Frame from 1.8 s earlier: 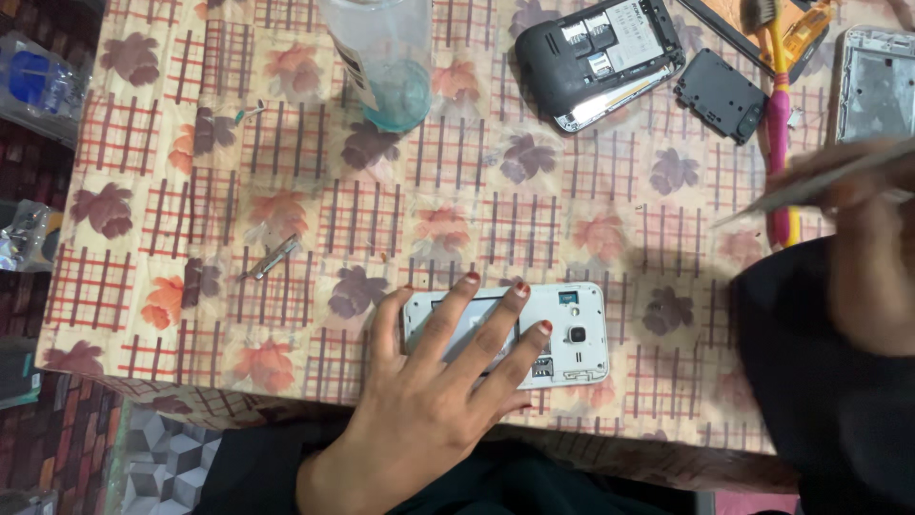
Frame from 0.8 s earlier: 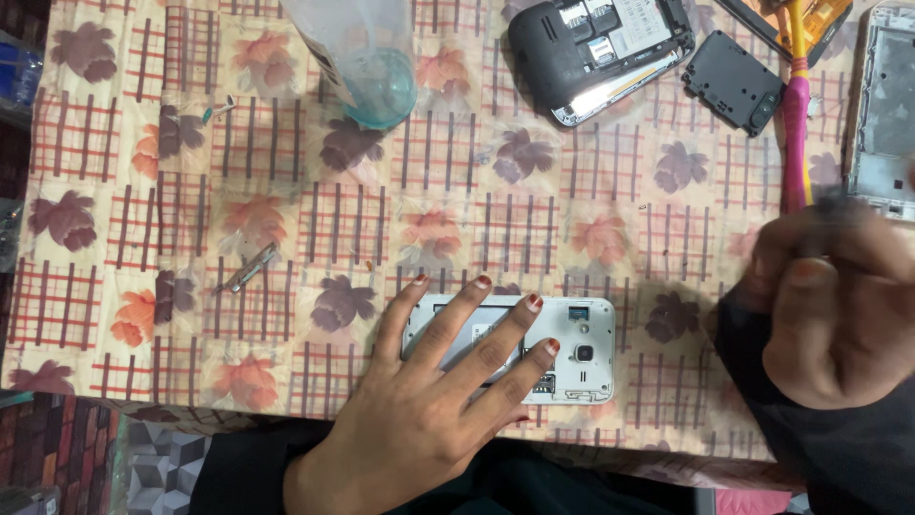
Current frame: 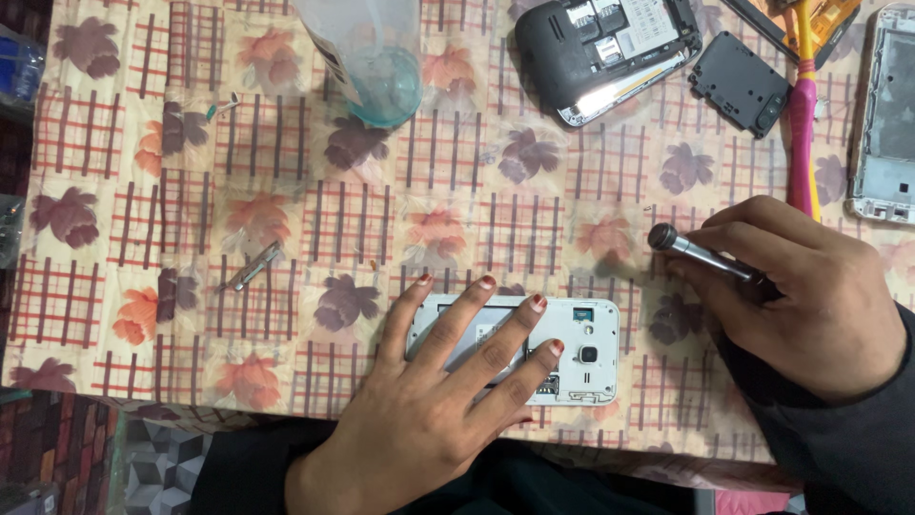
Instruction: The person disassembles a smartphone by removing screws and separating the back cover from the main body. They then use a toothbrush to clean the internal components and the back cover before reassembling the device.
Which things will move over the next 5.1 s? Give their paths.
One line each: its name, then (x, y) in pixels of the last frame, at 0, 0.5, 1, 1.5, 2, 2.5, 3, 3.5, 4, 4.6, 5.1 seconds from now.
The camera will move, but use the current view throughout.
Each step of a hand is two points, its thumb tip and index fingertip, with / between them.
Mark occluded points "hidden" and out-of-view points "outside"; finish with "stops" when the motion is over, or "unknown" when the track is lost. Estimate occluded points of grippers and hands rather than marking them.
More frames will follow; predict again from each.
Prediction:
silver precision screwdriver: (713, 259) (707, 262) (647, 317) (637, 324) (653, 319) (777, 355) (772, 364) (762, 359) (697, 341) (707, 317) (717, 308)
left hand: (525, 408)/(551, 356) (525, 410)/(553, 357) (526, 405)/(556, 356) (533, 414)/(557, 364) (534, 418)/(559, 363) (531, 415)/(556, 363) (537, 421)/(559, 365) (532, 419)/(557, 364) (531, 414)/(557, 364) (539, 425)/(558, 366) (538, 423)/(558, 362)
right hand: (698, 277)/(701, 239) (712, 272)/(699, 236) (665, 330)/(641, 289) (650, 327)/(636, 296) (652, 325)/(633, 286) (756, 352)/(764, 319) (739, 347)/(730, 323) (740, 353)/(732, 326) (695, 358)/(677, 338) (695, 365)/(662, 330) (706, 324)/(865, 275)

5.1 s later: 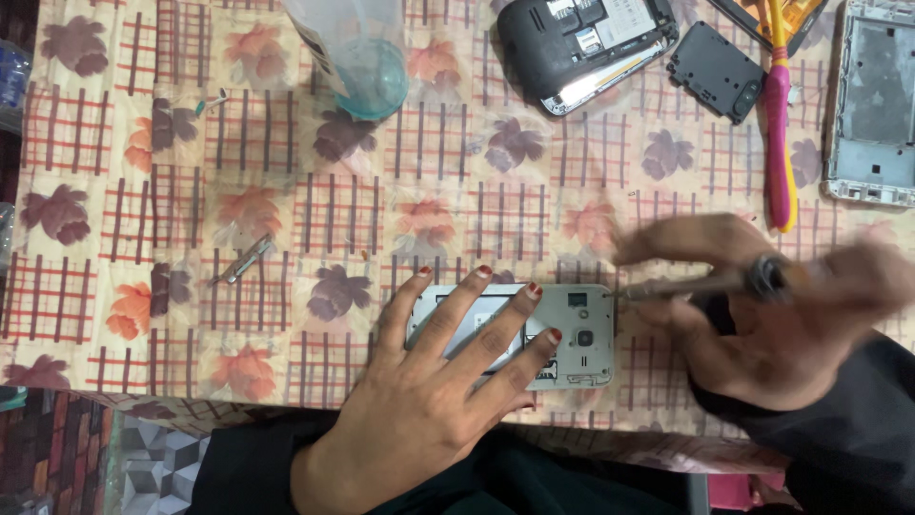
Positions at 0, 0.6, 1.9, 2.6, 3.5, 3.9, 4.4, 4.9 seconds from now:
white smartphone with back cover off: (510, 336) (512, 338) (543, 345) (537, 323) stops
silver precision screwdriver: (698, 285) (699, 297) (647, 195) (592, 335) (608, 296) (601, 341) (586, 352) (764, 339)
left hand: (530, 405)/(548, 345) (533, 408)/(552, 344) (541, 489)/(539, 381) (546, 452)/(534, 364) (545, 456)/(540, 362) (542, 455)/(533, 369) stops
right hand: (688, 303)/(831, 244) (679, 345)/(644, 327) (640, 203)/(650, 177) (619, 334)/(586, 291) (632, 301)/(603, 269) (619, 339)/(592, 304) (612, 350)/(580, 314) (706, 341)/(672, 318)

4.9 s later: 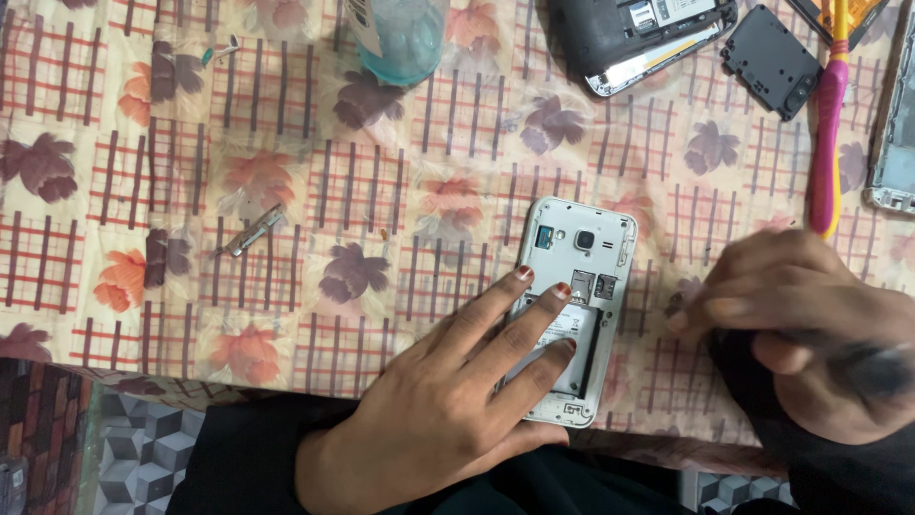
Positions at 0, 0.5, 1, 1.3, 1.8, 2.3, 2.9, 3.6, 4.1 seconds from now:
silver precision screwdriver: (815, 348) (762, 338) (763, 346) (767, 353) (763, 356) (699, 342) (688, 360) (728, 362) (710, 363)
right hand: (748, 344)/(712, 317) (712, 354)/(700, 327) (758, 323)/(677, 338) (800, 313)/(688, 344) (743, 355)/(686, 331) (772, 336)/(623, 339) (773, 371)/(648, 358) (650, 379)/(657, 317) (672, 380)/(651, 326)

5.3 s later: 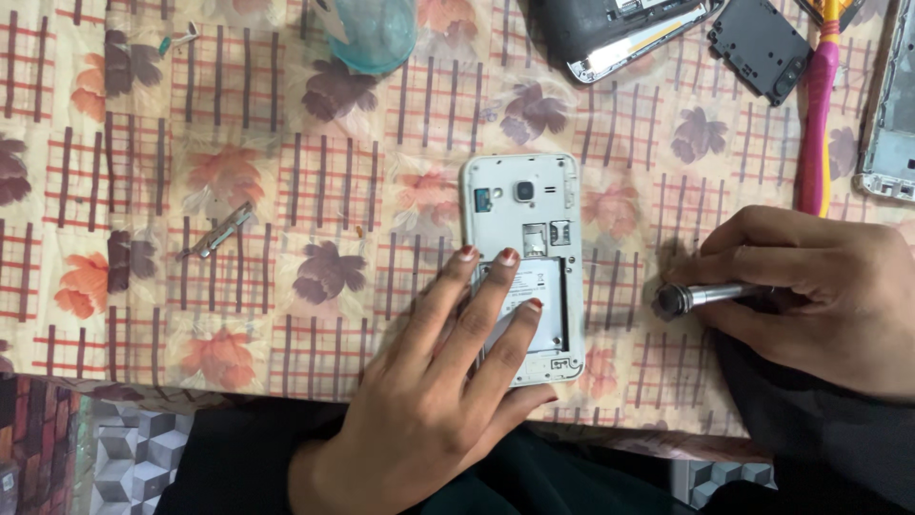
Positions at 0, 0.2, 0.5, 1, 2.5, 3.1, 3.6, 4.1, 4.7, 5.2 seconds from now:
white smartphone with back cover off: (523, 270) (533, 270) (539, 272) (562, 274) stops
silver precision screwdriver: (715, 293) (707, 301) (679, 300) (636, 364) (748, 393) (735, 416) (739, 394) (738, 360) (725, 388) (726, 445)
left hand: (553, 404)/(530, 315) (544, 402)/(533, 325) (544, 411)/(543, 341) (539, 416)/(533, 351) (540, 416)/(535, 352) (540, 417)/(535, 350) (538, 413)/(533, 349) (535, 409)/(529, 349) (536, 416)/(535, 357) (504, 389)/(527, 352)
right hand: (710, 317)/(686, 279) (700, 324)/(683, 285) (683, 329)/(670, 281) (657, 386)/(635, 347) (721, 395)/(722, 362) (701, 458)/(717, 435) (715, 440)/(649, 371) (698, 404)/(686, 389) (664, 416)/(661, 345) (740, 467)/(782, 453)

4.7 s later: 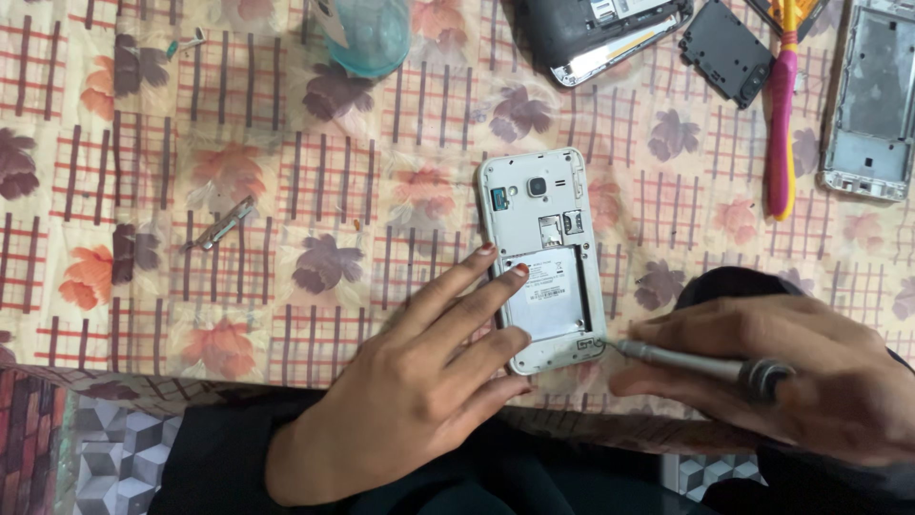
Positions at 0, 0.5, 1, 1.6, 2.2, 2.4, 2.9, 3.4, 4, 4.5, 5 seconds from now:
white smartphone with back cover off: (542, 262) (536, 260) (474, 289) (465, 294) (467, 294) stops
silver precision screwdriver: (693, 362) (691, 404) (698, 271) (640, 288) (593, 359) (591, 356) (590, 358) (590, 361) (675, 297) (720, 385) (708, 382)
left hand: (520, 396)/(517, 340) (489, 372)/(509, 335) (523, 370)/(527, 350) (527, 375)/(517, 357) (523, 366)/(514, 357) (521, 364)/(516, 352) (524, 367)/(515, 354) (526, 364)/(514, 354) (532, 371)/(518, 355) (528, 363)/(522, 350) (528, 360)/(519, 350)
right hand: (640, 392)/(635, 326) (705, 426)/(738, 404) (675, 305)/(658, 270) (635, 311)/(631, 269) (585, 380)/(567, 353) (583, 375)/(565, 346) (587, 374)/(572, 351) (586, 375)/(570, 352) (672, 324)/(674, 247) (706, 403)/(684, 380) (803, 382)/(672, 388)

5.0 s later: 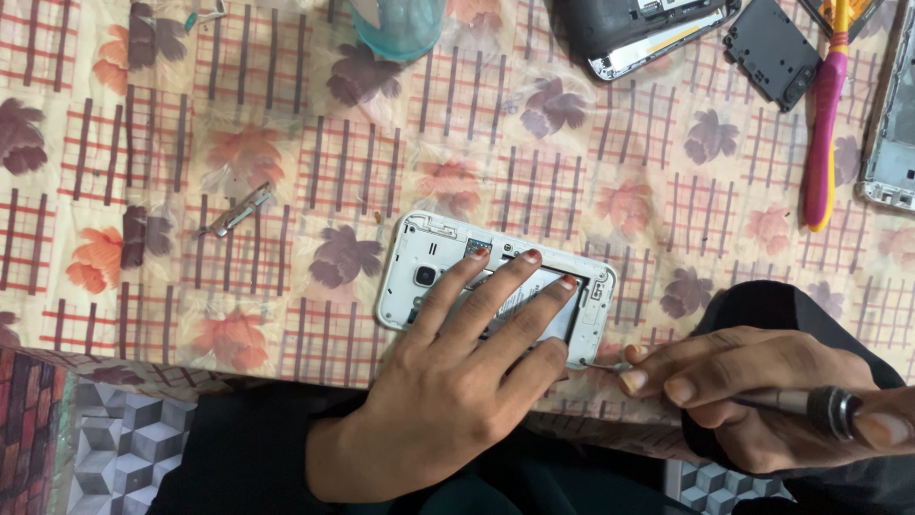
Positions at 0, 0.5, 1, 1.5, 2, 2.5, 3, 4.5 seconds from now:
white smartphone with back cover off: (496, 290) (496, 291) (496, 291) (494, 289) (497, 289) (498, 292) (515, 310) (514, 325)
silver precision screwdriver: (736, 395) (731, 405) (688, 430) (686, 413) (668, 451) (769, 356) hidden (822, 279)
left hand: (552, 363)/(542, 352) (554, 368)/(544, 354) (553, 365)/(539, 353) (550, 364)/(538, 350) (551, 367)/(536, 357) (568, 399)/(530, 362) (527, 441)/(511, 436) (525, 409)/(497, 368)
right hand: (842, 402)/(697, 398) (711, 425)/(679, 390) (635, 426)/(635, 374) (645, 446)/(634, 403) (599, 446)/(593, 367) (698, 375)/(693, 340) outside (749, 300)/outside

